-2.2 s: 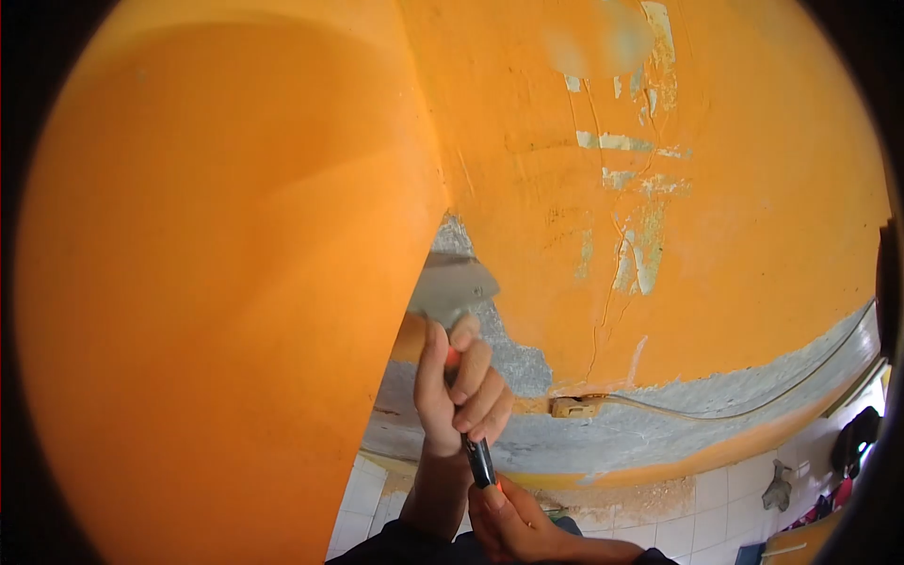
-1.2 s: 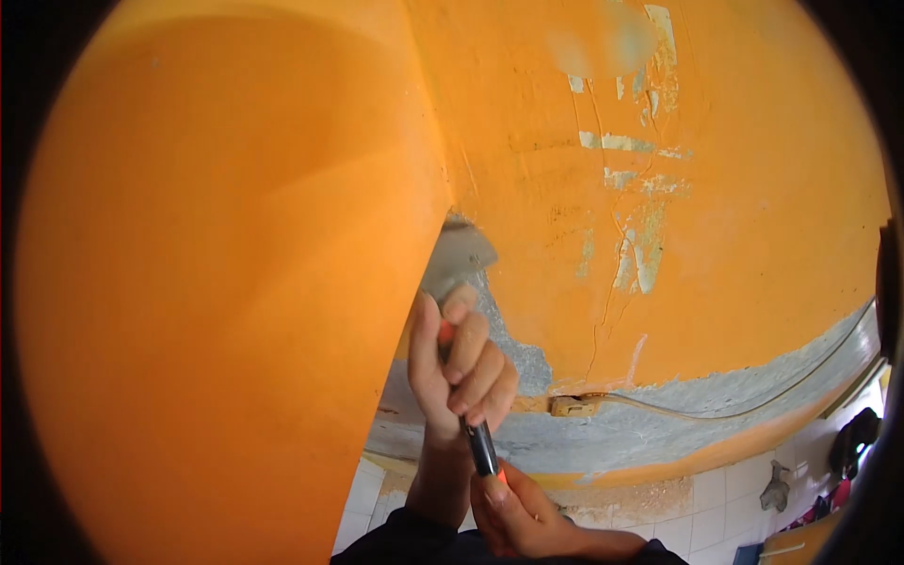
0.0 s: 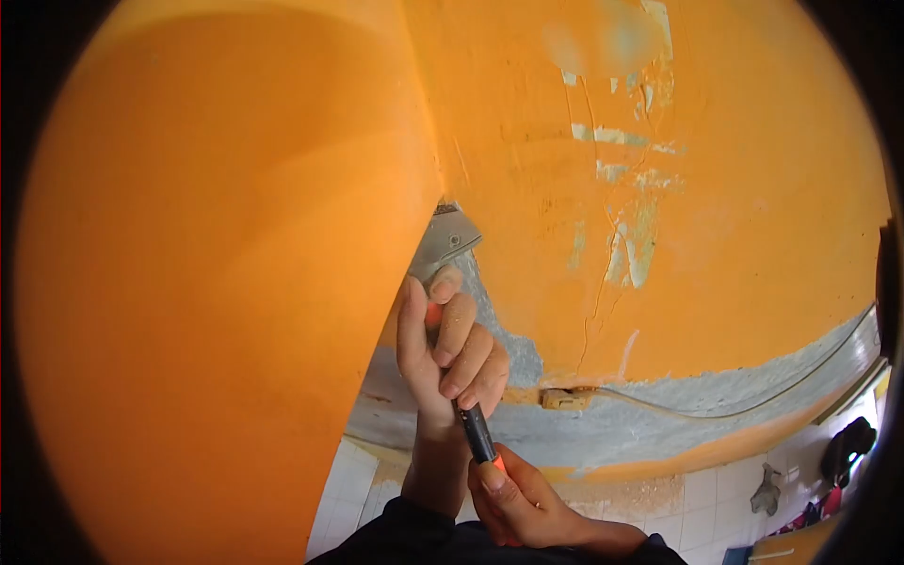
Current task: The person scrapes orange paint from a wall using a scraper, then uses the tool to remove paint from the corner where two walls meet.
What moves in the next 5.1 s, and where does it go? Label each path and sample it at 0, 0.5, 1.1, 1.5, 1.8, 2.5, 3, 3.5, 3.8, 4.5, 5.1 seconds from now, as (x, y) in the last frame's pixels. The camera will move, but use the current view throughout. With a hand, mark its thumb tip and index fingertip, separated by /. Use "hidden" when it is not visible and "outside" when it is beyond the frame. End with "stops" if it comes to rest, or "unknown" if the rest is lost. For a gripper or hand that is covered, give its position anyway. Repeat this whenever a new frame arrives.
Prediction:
metal paint scraper with black and orange handle: (441, 246) (480, 372) (474, 355) (471, 353) (471, 353) (462, 337) (456, 325) (452, 317) (451, 309) (452, 310) (444, 284)
left hand: (405, 291)/(435, 307) (471, 384)/(502, 397) (472, 367)/(500, 388) (473, 365)/(497, 388) (465, 367)/(494, 387) (449, 352)/(480, 369) (444, 344)/(473, 361) (441, 337)/(472, 354) (442, 331)/(474, 348) (439, 332)/(472, 343) (426, 312)/(464, 328)
right hand: (496, 475)/(485, 496) (513, 476)/(500, 484) (516, 473)/(513, 498) (499, 477)/(492, 497) (497, 484)/(490, 502) (492, 484)/(485, 502) (494, 481)/(487, 509) (490, 482)/(480, 505) (493, 485)/(484, 507) stops

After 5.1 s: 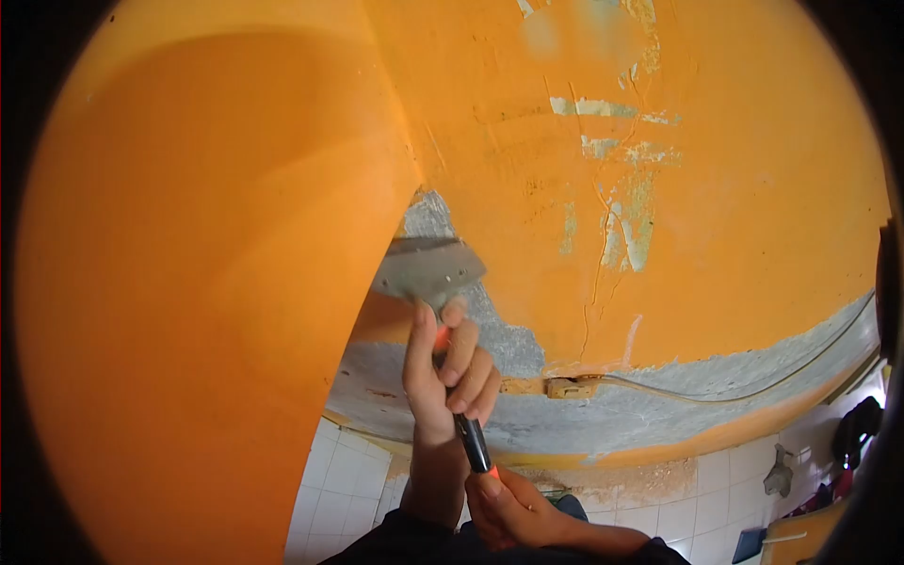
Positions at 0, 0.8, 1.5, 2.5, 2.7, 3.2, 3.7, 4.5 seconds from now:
metal paint scraper with black and orange handle: (431, 277) (425, 250) (454, 322) (481, 356) (480, 356) (473, 349) (471, 343) (462, 327)
left hand: (412, 308)/(451, 322) (400, 289)/(440, 304) (442, 346)/(476, 362) (481, 372)/(510, 389) (478, 370)/(506, 387) (474, 365)/(501, 382) (468, 361)/(497, 378) (455, 348)/(490, 368)
right hand: (490, 480)/(489, 510) (480, 470)/(478, 502) (497, 484)/(495, 498) (523, 497)/(513, 504) (522, 497)/(514, 504) (517, 497)/(510, 505) (512, 500)/(505, 506) (508, 499)/(503, 503)

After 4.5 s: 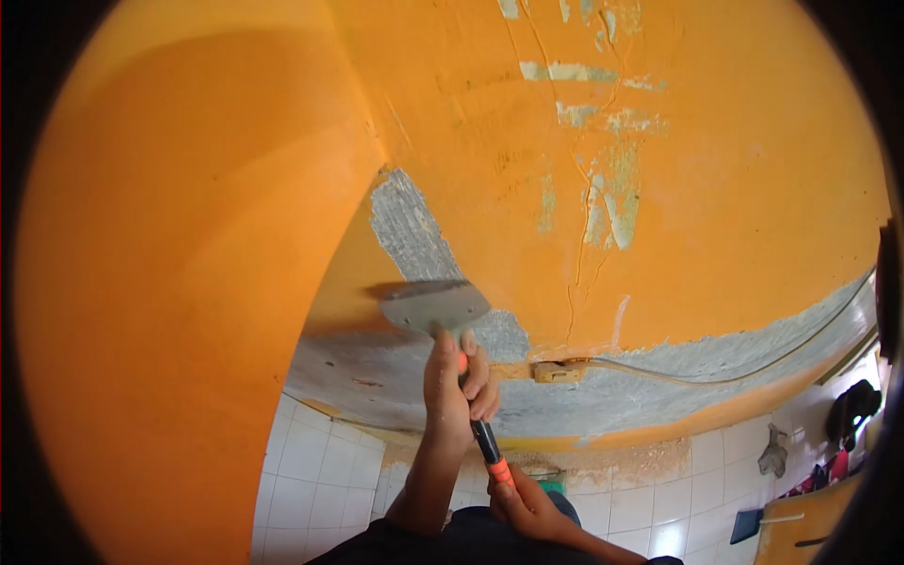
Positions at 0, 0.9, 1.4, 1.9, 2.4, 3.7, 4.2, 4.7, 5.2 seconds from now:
metal paint scraper with black and orange handle: (441, 312) (438, 309) (431, 302) (419, 280) (417, 277) (408, 256) (403, 241) (398, 226) (397, 227)
left hand: (433, 336)/(470, 355) (432, 327)/(469, 350) (430, 324)/(463, 343) (408, 309)/(449, 326) (407, 312)/(448, 334) (393, 288)/(431, 311) (384, 277)/(424, 297) (368, 260)/(413, 280) (372, 265)/(417, 285)
right hand: (498, 489)/(492, 493) (493, 493)/(486, 499) (481, 491)/(471, 499) (482, 491)/(471, 500) (478, 484)/(463, 491) (473, 490)/(463, 501) (469, 485)/(460, 498) (467, 481)/(460, 492) (476, 488)/(451, 496)

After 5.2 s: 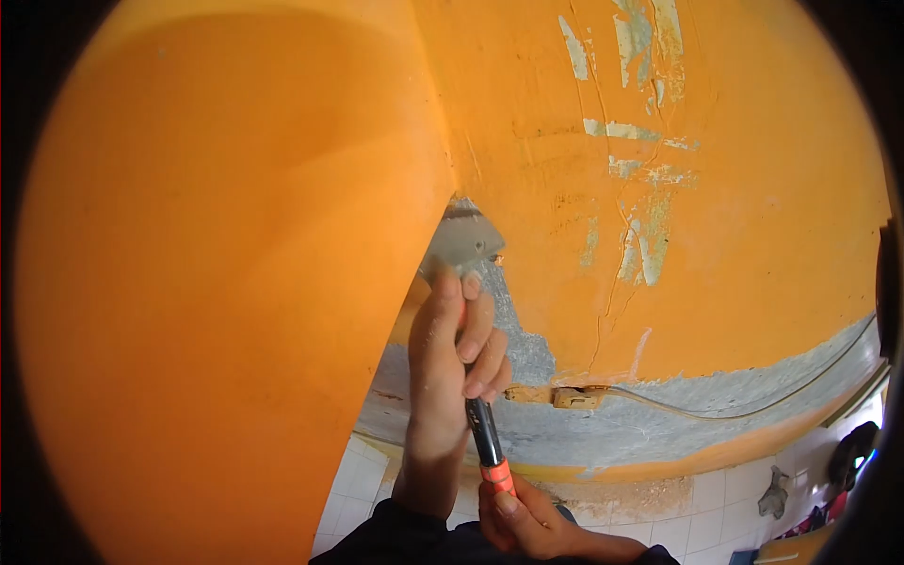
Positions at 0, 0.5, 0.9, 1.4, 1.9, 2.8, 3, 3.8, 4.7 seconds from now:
metal paint scraper with black and orange handle: (459, 249) (460, 253) (474, 323) (499, 366) (488, 348) (483, 341) (479, 333) (474, 315) (469, 301)
left hand: (438, 281)/(476, 302) (439, 281)/(482, 299) (471, 344)/(501, 361) (499, 381)/(523, 397) (482, 371)/(508, 395) (476, 363)/(504, 385) (473, 357)/(501, 380) (469, 345)/(495, 369) (460, 331)/(491, 352)
right hand: (502, 495)/(476, 501) (508, 499)/(497, 510) (502, 496)/(496, 501) (524, 494)/(519, 506) (519, 496)/(512, 509) (521, 491)/(510, 507) stops

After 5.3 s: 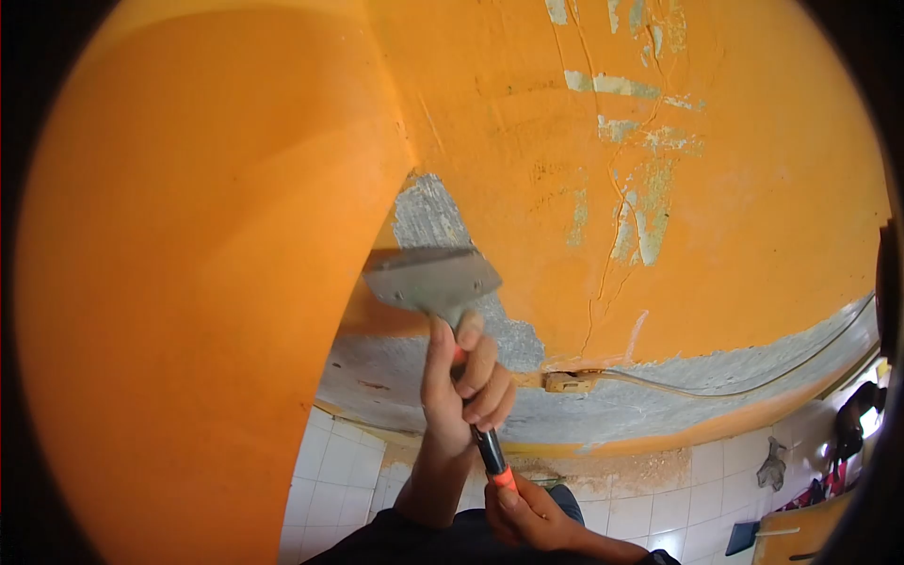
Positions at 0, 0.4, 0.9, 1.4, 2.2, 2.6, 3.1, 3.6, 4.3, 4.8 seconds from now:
metal paint scraper with black and orange handle: (438, 288) (441, 287) (436, 280) (429, 252) (429, 251) (425, 237) (421, 233) (420, 225) (447, 297) (483, 350)
left hand: (431, 325)/(466, 350) (433, 321)/(467, 343) (426, 314)/(463, 339) (406, 296)/(448, 318) (404, 291)/(449, 311) (394, 280)/(438, 298) (389, 278)/(433, 293) (386, 272)/(429, 285) (436, 329)/(473, 348) (483, 368)/(510, 387)
right hand: (506, 494)/(497, 512) (507, 493)/(499, 515) (503, 496)/(491, 517) (495, 490)/(487, 515) (490, 496)/(483, 518) (493, 493)/(492, 516) (495, 507)/(488, 531) (508, 516)/(490, 538) (491, 492)/(484, 488) (515, 481)/(510, 490)

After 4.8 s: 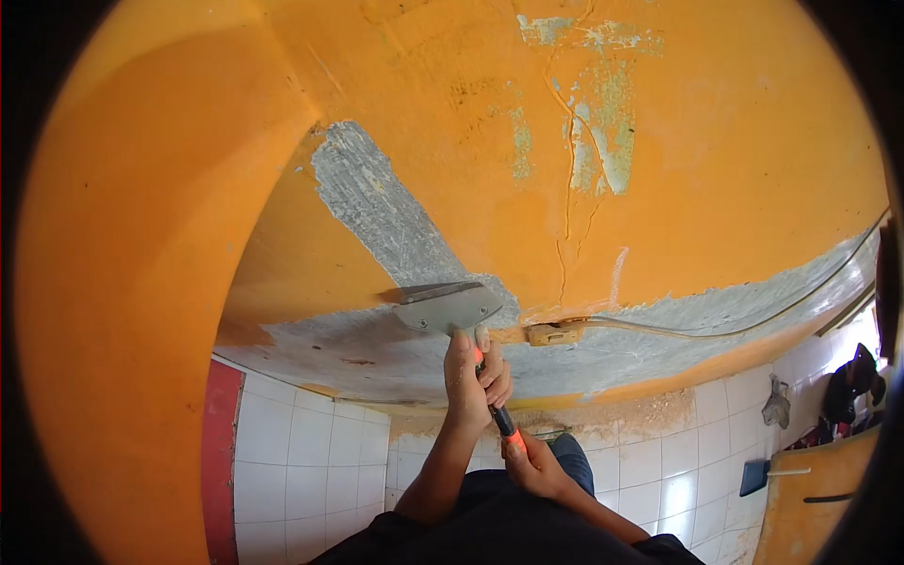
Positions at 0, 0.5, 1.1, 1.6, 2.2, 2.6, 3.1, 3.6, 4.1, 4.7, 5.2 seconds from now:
metal paint scraper with black and orange handle: (453, 311) (451, 309) (440, 303) (443, 305) (431, 295) (442, 305) (432, 294) (426, 287) (423, 282) (422, 281) (400, 261)
left hand: (451, 331)/(485, 349) (448, 330)/(482, 349) (443, 325)/(478, 342) (444, 324)/(478, 343) (438, 323)/(470, 344) (444, 324)/(477, 342) (437, 318)/(469, 334) (425, 313)/(460, 332) (422, 312)/(462, 331) (422, 310)/(458, 329) (394, 289)/(435, 311)
right hand: (509, 447)/(505, 456) (509, 454)/(505, 466) (511, 453)/(509, 464) (512, 454)/(510, 463) (505, 458)/(501, 473) (511, 457)/(509, 474) (503, 459)/(502, 473) (500, 459)/(498, 472) (492, 463)/(491, 476) (490, 464)/(490, 477) (485, 467)/(485, 479)

